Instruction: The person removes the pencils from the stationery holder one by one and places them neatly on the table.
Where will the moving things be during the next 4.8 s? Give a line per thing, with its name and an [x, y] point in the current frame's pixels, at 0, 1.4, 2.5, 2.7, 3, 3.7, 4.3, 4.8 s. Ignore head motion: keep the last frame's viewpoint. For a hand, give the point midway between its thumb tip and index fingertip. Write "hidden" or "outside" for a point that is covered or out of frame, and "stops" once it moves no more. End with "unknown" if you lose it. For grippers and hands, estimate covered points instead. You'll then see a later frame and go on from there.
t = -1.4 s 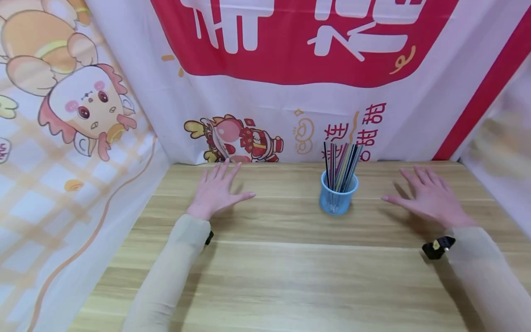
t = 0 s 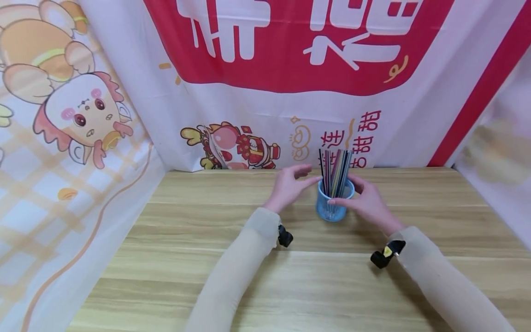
black and yellow striped pencil: hidden hidden hidden [329, 178] [328, 177] [319, 154] [302, 172] [303, 200]
left hand: [313, 172] [324, 174] [325, 172] [324, 171] [324, 170] [314, 143] [298, 160] [298, 185]

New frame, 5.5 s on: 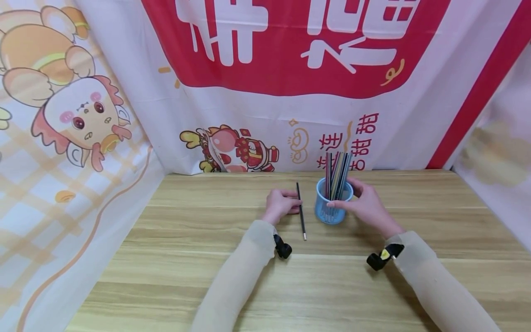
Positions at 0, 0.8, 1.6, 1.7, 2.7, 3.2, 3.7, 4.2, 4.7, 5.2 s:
red striped pencil: hidden hidden hidden hidden [327, 181] [326, 181] [322, 181] [314, 159] [295, 165] [292, 180]
left hand: [296, 198] [296, 199] [303, 175] [306, 173] [324, 177] [323, 176] [320, 170] [310, 150] [290, 151] [287, 167]

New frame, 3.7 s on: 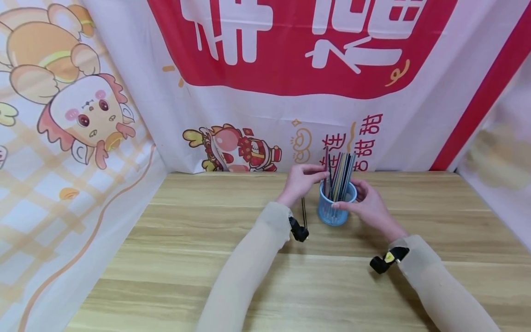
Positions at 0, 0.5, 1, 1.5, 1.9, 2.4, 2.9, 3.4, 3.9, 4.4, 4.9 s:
red striped pencil: [325, 182] [317, 159] [298, 165] [294, 180] [294, 196] [293, 207] [294, 211] stops
left hand: [323, 171] [314, 150] [294, 151] [290, 167] [290, 183] [289, 195] [291, 199] [290, 200] [290, 201] [289, 197] [309, 177]

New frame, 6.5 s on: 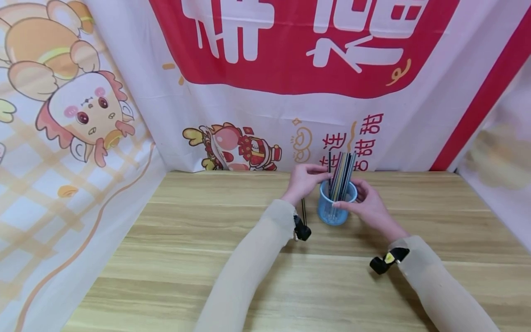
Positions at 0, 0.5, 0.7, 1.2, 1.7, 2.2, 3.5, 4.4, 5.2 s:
dark striped pencil: [329, 182] [327, 176] [326, 173] [317, 153] [302, 148] [296, 163] [283, 207] [286, 210] [286, 211]
left hand: [325, 172] [323, 164] [321, 159] [311, 139] [297, 134] [291, 149] [278, 191] [281, 195] [281, 196]

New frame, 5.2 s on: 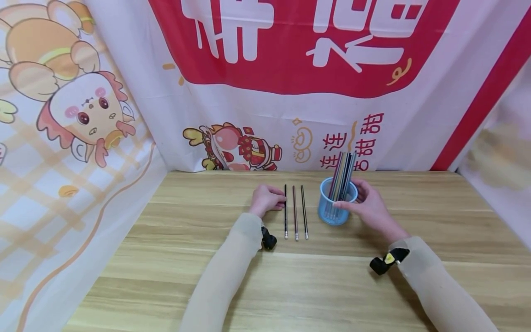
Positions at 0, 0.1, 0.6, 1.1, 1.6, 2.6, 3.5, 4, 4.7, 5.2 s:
red striped pencil: [335, 180] [335, 180] [335, 180] [335, 180] [335, 180] [335, 180] [325, 165] [318, 146] [290, 153] [281, 175]
left hand: [281, 196] [281, 196] [278, 188] [296, 164] [324, 168] [333, 173] [322, 154] [312, 135] [286, 143] [277, 163]

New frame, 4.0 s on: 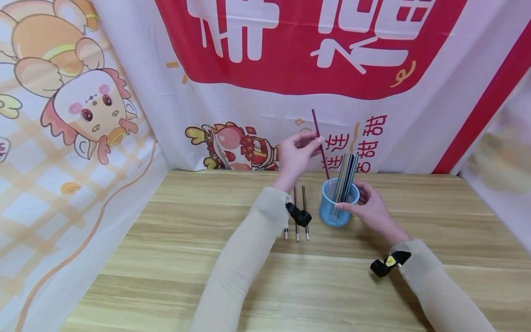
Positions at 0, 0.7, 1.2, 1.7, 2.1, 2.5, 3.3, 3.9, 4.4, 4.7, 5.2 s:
red striped pencil: [321, 147] [293, 154] [284, 175] [278, 200] [276, 209] [275, 211] [276, 211] [276, 211] [275, 206] stops
left hand: [316, 136] [289, 143] [280, 163] [276, 186] [274, 196] [274, 197] [275, 198] [275, 197] [275, 184] [284, 177] [316, 168]

